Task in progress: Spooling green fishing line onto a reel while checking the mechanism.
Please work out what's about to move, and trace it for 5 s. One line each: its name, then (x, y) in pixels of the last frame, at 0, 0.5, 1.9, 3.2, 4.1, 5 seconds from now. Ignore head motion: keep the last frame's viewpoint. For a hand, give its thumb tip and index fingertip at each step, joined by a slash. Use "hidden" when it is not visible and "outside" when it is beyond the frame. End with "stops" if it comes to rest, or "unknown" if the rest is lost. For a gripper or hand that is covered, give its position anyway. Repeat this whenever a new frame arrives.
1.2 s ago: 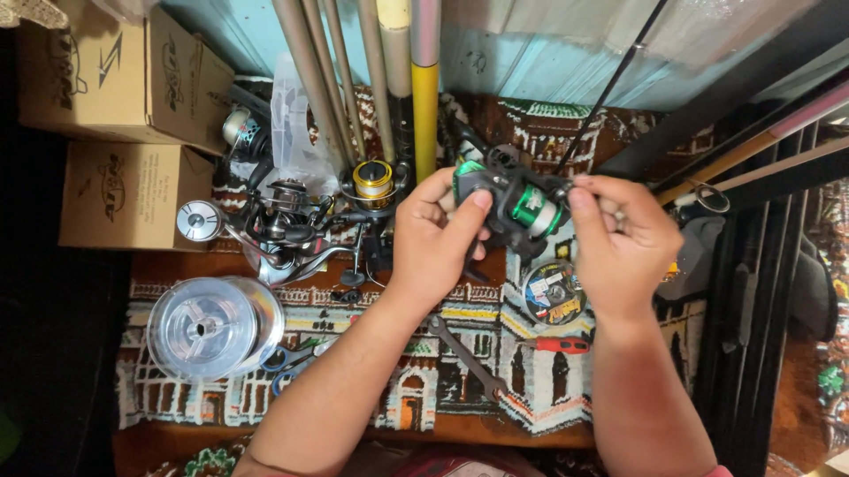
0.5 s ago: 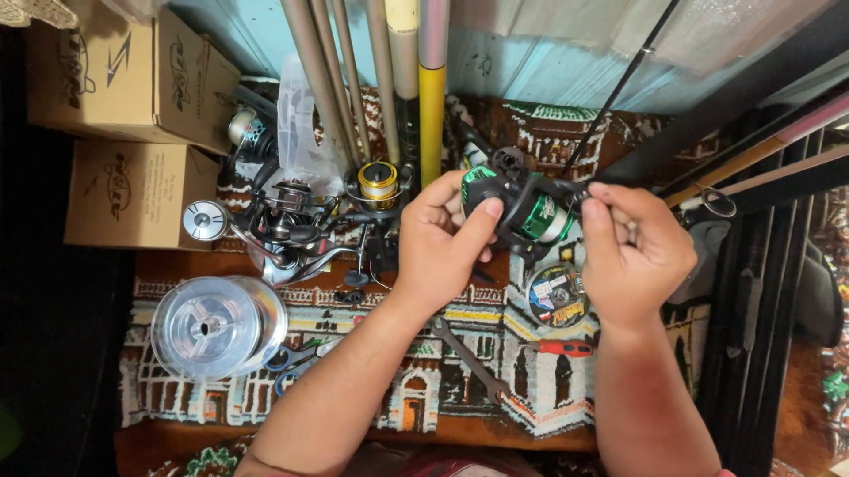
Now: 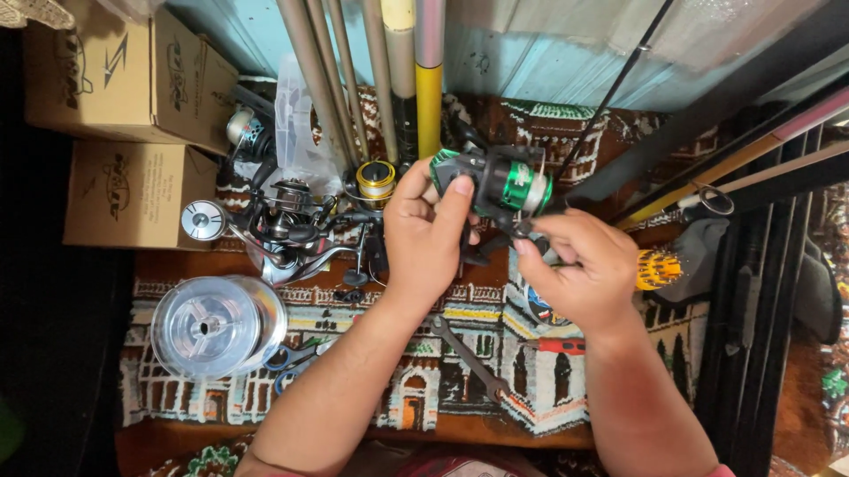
black and green spinning reel: (494, 183) (496, 189) (492, 188) (509, 202) (516, 213) (493, 190)
left hand: (462, 182)/(466, 165) (460, 182)/(464, 168) (460, 180)/(467, 171) (489, 198)/(488, 179) (488, 203)/(490, 180) (476, 188)/(471, 169)
right hand: (521, 234)/(527, 224) (547, 216)/(531, 206) (555, 208)/(539, 193) (585, 191)/(581, 182) (572, 186)/(568, 180) (556, 213)/(559, 214)

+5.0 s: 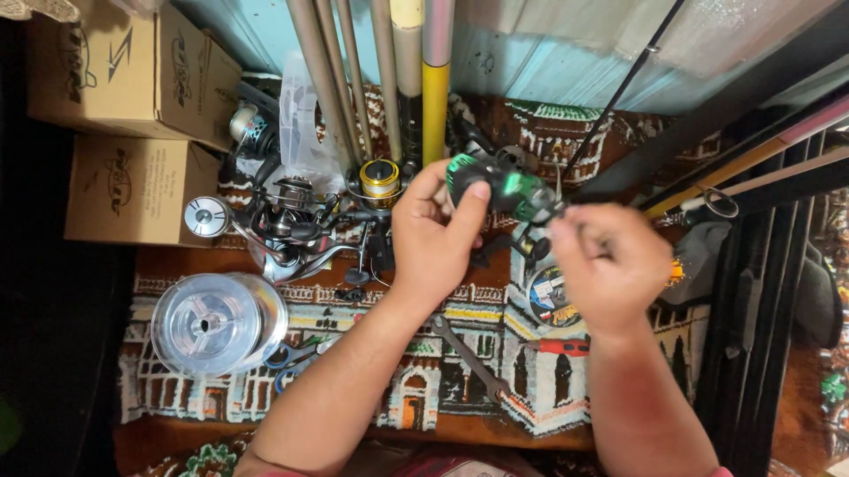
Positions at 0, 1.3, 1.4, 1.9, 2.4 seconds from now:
black and green spinning reel: (499, 189) (491, 181) (494, 184) (498, 185) (518, 205)
left hand: (481, 188)/(476, 169) (465, 178)/(467, 164) (474, 180)/(472, 163) (466, 178)/(473, 171) (498, 200)/(493, 179)
right hand: (561, 214)/(565, 214) (522, 233)/(520, 232) (535, 231)/(534, 229) (552, 218)/(531, 221) (594, 193)/(598, 186)

